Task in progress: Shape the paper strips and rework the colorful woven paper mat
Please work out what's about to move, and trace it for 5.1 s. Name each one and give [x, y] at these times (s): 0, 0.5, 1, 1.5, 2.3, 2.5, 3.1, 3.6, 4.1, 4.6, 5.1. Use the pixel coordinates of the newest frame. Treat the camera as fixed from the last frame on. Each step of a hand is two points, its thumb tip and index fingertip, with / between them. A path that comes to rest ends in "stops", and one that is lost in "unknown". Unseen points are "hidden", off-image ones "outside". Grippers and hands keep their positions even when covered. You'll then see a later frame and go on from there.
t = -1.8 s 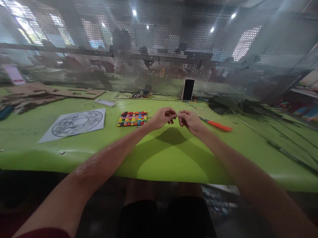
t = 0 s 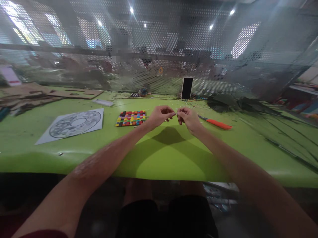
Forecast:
right hand: [175, 112]/[178, 114] [176, 112]/[178, 113] [175, 111]/[178, 114] [178, 113]/[179, 108] [175, 110]/[176, 113] [175, 109]/[177, 113] [180, 109]/[181, 112] [190, 104]/[191, 106] [184, 115]/[193, 121] [177, 119]/[176, 119] [176, 118]/[175, 117]

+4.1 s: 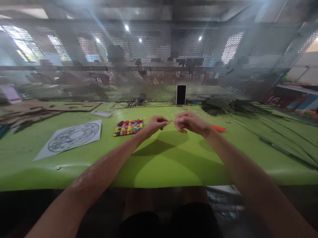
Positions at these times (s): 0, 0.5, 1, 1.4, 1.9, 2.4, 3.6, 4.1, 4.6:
left hand: [171, 123]/[169, 124] [170, 122]/[169, 123] [171, 124]/[170, 124] [168, 127]/[168, 128] [166, 127]/[167, 129] [167, 126]/[167, 128] [170, 125]/[169, 127] [170, 128]/[170, 130] [169, 127]/[168, 128]
right hand: [177, 120]/[186, 126] [172, 125]/[171, 125] [170, 124]/[170, 122] [171, 125]/[170, 126] [170, 126]/[170, 128] [170, 127]/[172, 126] [173, 127]/[173, 128] [175, 126]/[175, 128] [171, 128]/[172, 129]

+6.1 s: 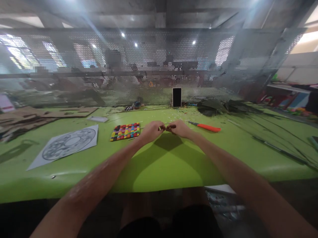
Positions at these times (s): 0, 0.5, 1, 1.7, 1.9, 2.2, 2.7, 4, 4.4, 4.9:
thin yellow-green paper strip: [165, 128] [165, 128] [166, 126] [164, 126] [163, 126] [165, 126] [166, 126] [165, 126] [165, 125] [160, 124]
left hand: [162, 129]/[165, 130] [164, 132]/[163, 133] [168, 127]/[165, 128] [166, 123]/[164, 124] [164, 122]/[164, 124] [168, 125]/[164, 127] [166, 131]/[164, 131] [169, 126]/[164, 126] [169, 125]/[163, 126] [158, 117]/[156, 112]
right hand: [169, 130]/[166, 132] [168, 129]/[164, 131] [169, 128]/[166, 131] [166, 128]/[166, 132] [166, 127]/[164, 129] [165, 128]/[166, 130] [166, 127]/[167, 129] [163, 126]/[167, 129] [165, 127]/[166, 128] [170, 121]/[170, 121]

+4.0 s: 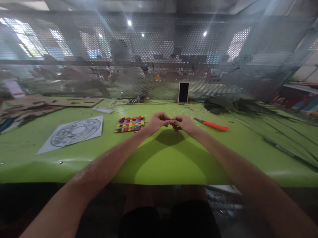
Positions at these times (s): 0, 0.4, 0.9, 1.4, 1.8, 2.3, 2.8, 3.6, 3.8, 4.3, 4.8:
colorful woven paper mat: [130, 124] [130, 124] [130, 124] [132, 124] [132, 111] [151, 125] [147, 125] [158, 124] [158, 124] [162, 119] [161, 137]
thin yellow-green paper strip: [171, 121] [170, 120] [165, 119] [162, 118] [157, 95] [169, 121] [171, 121] hidden hidden hidden hidden
left hand: [175, 122]/[170, 121] [176, 121]/[169, 121] [163, 112]/[162, 107] [133, 123]/[132, 117] [132, 105]/[126, 106] [153, 114]/[149, 116] [151, 113]/[142, 117] [158, 112]/[152, 116] [158, 112]/[152, 116] [161, 117]/[155, 109] [161, 130]/[163, 126]
right hand: [168, 121]/[172, 125] [170, 123]/[171, 123] [176, 117]/[176, 116] [177, 120]/[173, 116] [167, 128]/[164, 127] [170, 118]/[169, 112] [180, 119]/[179, 122] [164, 124]/[167, 125] [164, 124]/[168, 126] [171, 118]/[176, 123] [168, 128]/[166, 128]

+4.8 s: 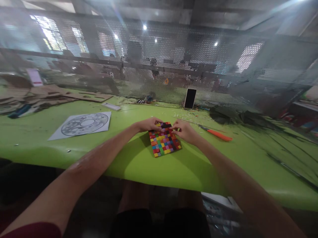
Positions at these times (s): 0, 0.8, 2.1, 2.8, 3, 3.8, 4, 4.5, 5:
colorful woven paper mat: [164, 139] [161, 145] [162, 144] [164, 140] [169, 132] [168, 125] [168, 126] [168, 129] [164, 121]
left hand: [165, 132]/[167, 129] [164, 138]/[163, 135] [168, 128]/[165, 133] [167, 125]/[165, 126] [166, 128]/[168, 125] [166, 126]/[166, 123] [166, 126]/[166, 122] [163, 128]/[165, 124] [164, 121]/[163, 117]
right hand: [172, 132]/[170, 132] [169, 140]/[173, 140] [170, 132]/[170, 132] [175, 130]/[175, 130] [179, 124]/[181, 124] [176, 128]/[176, 129] [177, 129]/[178, 130] [181, 138]/[184, 136] [175, 130]/[177, 126]

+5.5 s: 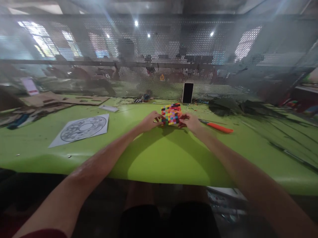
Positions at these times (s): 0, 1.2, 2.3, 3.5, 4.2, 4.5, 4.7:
colorful woven paper mat: [171, 115] [168, 112] [171, 111] [169, 109] [165, 108] stops
right hand: [177, 120]/[180, 118] [172, 125]/[174, 124] [179, 120]/[185, 115] [176, 117]/[182, 110] [172, 120]/[177, 115] stops

